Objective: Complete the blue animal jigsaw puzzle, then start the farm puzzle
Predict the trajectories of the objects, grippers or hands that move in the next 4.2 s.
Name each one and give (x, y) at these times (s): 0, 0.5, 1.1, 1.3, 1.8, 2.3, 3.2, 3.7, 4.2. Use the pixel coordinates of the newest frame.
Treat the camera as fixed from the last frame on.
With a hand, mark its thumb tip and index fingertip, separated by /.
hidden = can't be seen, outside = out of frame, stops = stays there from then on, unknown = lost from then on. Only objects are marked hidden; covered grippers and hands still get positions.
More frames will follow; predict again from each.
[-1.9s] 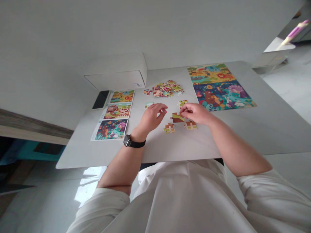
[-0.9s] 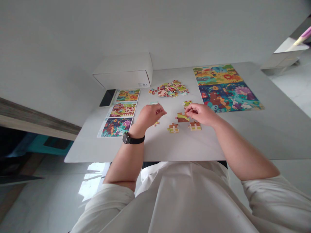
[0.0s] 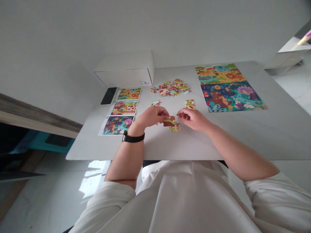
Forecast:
brown and green path puzzle piece: (169, 121) (165, 128) stops
pale blue and green puzzle piece: hidden hidden hidden hidden hidden (186, 92) (187, 92) (186, 93) (181, 101)
left hand: (169, 119)/(168, 119) (164, 125)/(163, 126) (165, 126)/(163, 124) (167, 125)/(164, 122) (167, 127)/(169, 125) (153, 95)/(158, 98) (155, 96)/(154, 96) (155, 95)/(154, 97) (174, 105)/(171, 105)
right hand: (178, 121)/(177, 119) (177, 131)/(174, 127) (178, 131)/(174, 127) (178, 131)/(174, 128) (177, 132)/(174, 127) (185, 114)/(181, 106) (188, 93)/(187, 85) (188, 95)/(186, 88) (185, 105)/(180, 94)

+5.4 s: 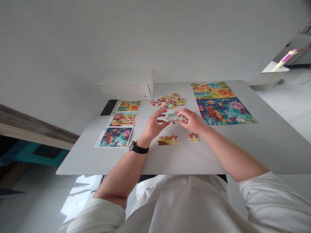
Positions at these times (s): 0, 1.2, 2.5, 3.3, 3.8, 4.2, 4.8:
pale blue and green puzzle piece: (172, 117) (186, 108) (185, 112) stops
left hand: (170, 122)/(167, 111) (180, 126)/(182, 121) (186, 125)/(187, 122) (185, 125)/(186, 121) (157, 101)/(157, 98) (164, 110)/(166, 110) (167, 112)/(169, 109)
right hand: (179, 121)/(177, 119) (191, 111)/(188, 110) (190, 112)/(185, 113) (191, 115)/(185, 116) stops

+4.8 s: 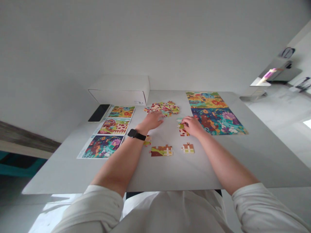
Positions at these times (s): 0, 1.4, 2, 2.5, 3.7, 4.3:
sky puzzle piece with red roof corner: (162, 115) (165, 113) (177, 117) (175, 119) (170, 117) (162, 120)
left hand: (162, 120)/(164, 117) (164, 119)/(168, 106) (164, 108)/(165, 105) (164, 111)/(161, 114) (165, 115)/(160, 118) (157, 119)/(153, 122)
right hand: (185, 124)/(180, 125) (182, 121)/(180, 118) (179, 118)/(181, 117) (177, 120)/(179, 119) (186, 113)/(185, 115) (183, 115)/(183, 116)

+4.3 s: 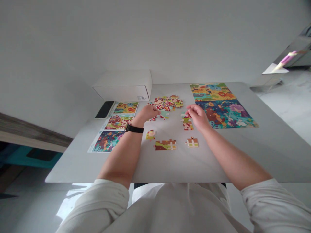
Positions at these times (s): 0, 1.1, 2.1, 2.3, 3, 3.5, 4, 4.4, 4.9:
red roof peak puzzle piece: hidden hidden hidden hidden (170, 108) (170, 110) (165, 114) stops
sky puzzle piece with striped roof edge: (153, 119) (151, 119) (146, 119) (146, 119) (146, 119) (146, 119) (146, 119) (146, 119) hidden
left hand: (160, 114)/(156, 117) (150, 121)/(151, 115) (145, 115)/(146, 110) (144, 112)/(144, 109) (146, 110)/(145, 108) (156, 104)/(156, 106) (163, 108)/(161, 110) (160, 109)/(162, 109) (164, 117)/(169, 109)
right hand: (187, 108)/(187, 109) (168, 119)/(166, 116) (177, 107)/(173, 106) (177, 109)/(174, 107) (169, 111)/(170, 108) (173, 112)/(171, 104) (171, 116)/(167, 106) stops

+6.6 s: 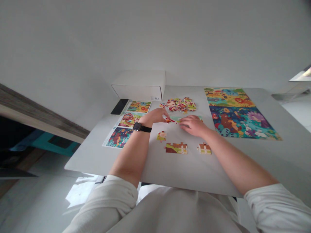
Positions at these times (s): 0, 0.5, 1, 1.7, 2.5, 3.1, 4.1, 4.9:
left hand: (166, 122)/(170, 120) (157, 121)/(162, 114) (158, 121)/(161, 115) (164, 117)/(163, 115) (165, 118)/(164, 117) (166, 117)/(165, 116) (154, 103)/(155, 101) (172, 114)/(173, 113)
right hand: (181, 126)/(178, 126) (181, 127)/(178, 126) (181, 127)/(178, 125) (182, 128)/(178, 125) (198, 115)/(189, 112) (194, 121)/(192, 116) (194, 117)/(192, 114) (193, 117)/(191, 114)

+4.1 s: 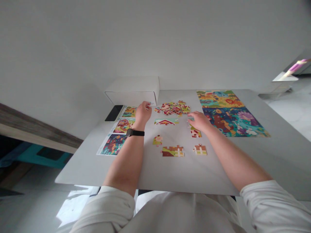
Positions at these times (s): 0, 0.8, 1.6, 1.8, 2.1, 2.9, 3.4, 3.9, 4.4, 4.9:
red barn window puzzle piece: hidden (165, 114) (183, 108) (183, 107) (180, 110) (174, 112) (174, 113) (173, 113) (156, 124) (157, 126)
left hand: (149, 108)/(150, 106) (167, 118)/(168, 117) (179, 113)/(180, 113) (173, 105)/(169, 105) (177, 109)/(170, 106) (169, 113)/(165, 106) (168, 113)/(166, 108) (170, 115)/(167, 110) (154, 124)/(152, 119) (155, 127)/(152, 123)
right hand: (188, 120)/(187, 117) (188, 119)/(186, 117) (186, 109)/(188, 112) (185, 109)/(187, 113) (183, 110)/(184, 114) (178, 121)/(181, 116) (177, 122)/(180, 118) (176, 122)/(178, 118) (179, 123)/(175, 119) (172, 127)/(168, 124)

